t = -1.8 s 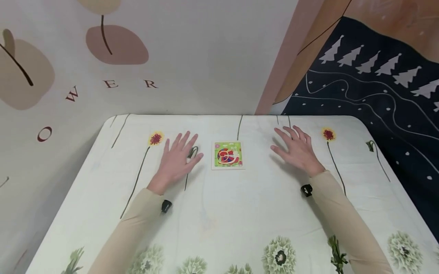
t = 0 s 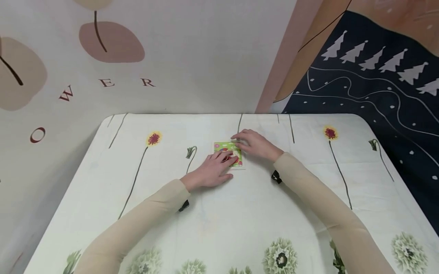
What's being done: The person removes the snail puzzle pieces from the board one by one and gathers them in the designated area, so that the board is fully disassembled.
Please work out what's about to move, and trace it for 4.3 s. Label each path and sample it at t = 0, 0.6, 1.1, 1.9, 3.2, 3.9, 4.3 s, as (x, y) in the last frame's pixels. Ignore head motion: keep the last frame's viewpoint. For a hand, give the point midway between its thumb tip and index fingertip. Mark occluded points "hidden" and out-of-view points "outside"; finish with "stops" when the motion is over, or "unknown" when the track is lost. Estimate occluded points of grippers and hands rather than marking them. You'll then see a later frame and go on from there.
green corner puzzle piece with pink spot: (218, 146) (218, 146) (218, 146) (218, 146) (218, 145) (221, 143) (227, 141)
right hand: (228, 142) (218, 144) (213, 144) (210, 145) (212, 143) (215, 139) (221, 136)

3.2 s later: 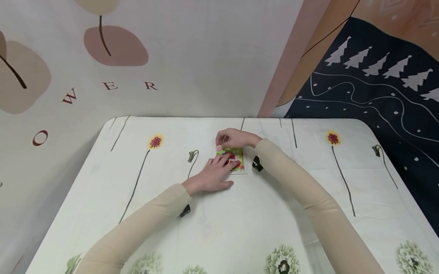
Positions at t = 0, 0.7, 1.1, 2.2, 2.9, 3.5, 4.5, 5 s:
green corner puzzle piece with pink spot: (220, 149) (223, 148) (229, 146) (245, 143) (256, 145) (262, 144) stops
right hand: (214, 147) (217, 143) (223, 140) (239, 138) (250, 139) (255, 138) stops

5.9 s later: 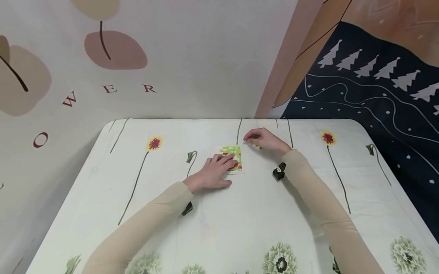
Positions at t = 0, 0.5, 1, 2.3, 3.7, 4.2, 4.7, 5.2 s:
green edge puzzle piece: (227, 150) (227, 150) (227, 150) (227, 150) (232, 147) (238, 147) (248, 146) (260, 145)
right hand: (240, 140) (232, 142) (226, 144) (217, 149) (225, 144) (233, 144) (242, 142) (254, 141)

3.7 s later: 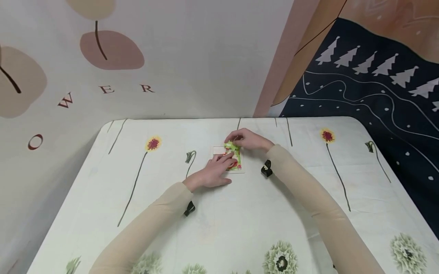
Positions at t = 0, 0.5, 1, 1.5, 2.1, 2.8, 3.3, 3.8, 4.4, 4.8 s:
green edge puzzle piece: (230, 146) (237, 146) (247, 145) (259, 144) (269, 141) stops
right hand: (224, 143) (232, 143) (241, 141) (253, 140) (263, 136) (263, 138) (262, 138) (262, 136) (250, 140) (242, 143)

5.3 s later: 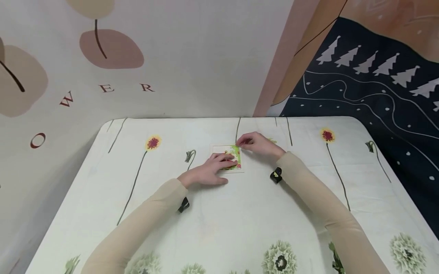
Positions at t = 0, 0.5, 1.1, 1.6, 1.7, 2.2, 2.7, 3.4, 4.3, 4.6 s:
green corner puzzle piece with pale spots: (235, 149) (235, 149) (235, 150) (235, 150) (235, 150) (236, 149) (235, 148) (239, 146) (255, 146) (261, 144)
right hand: (233, 145) (227, 147) (227, 150) (227, 151) (227, 151) (227, 149) (228, 145) (233, 141) (250, 141) (256, 140)

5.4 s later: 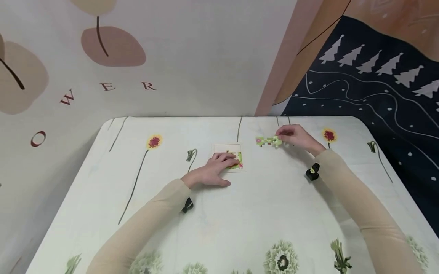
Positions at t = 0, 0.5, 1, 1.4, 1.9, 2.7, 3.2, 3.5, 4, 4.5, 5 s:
right hand: (272, 135) (278, 135) (278, 137) (277, 137) (278, 138) (277, 143) (277, 142) (276, 141) (273, 136) (261, 140) (247, 146)

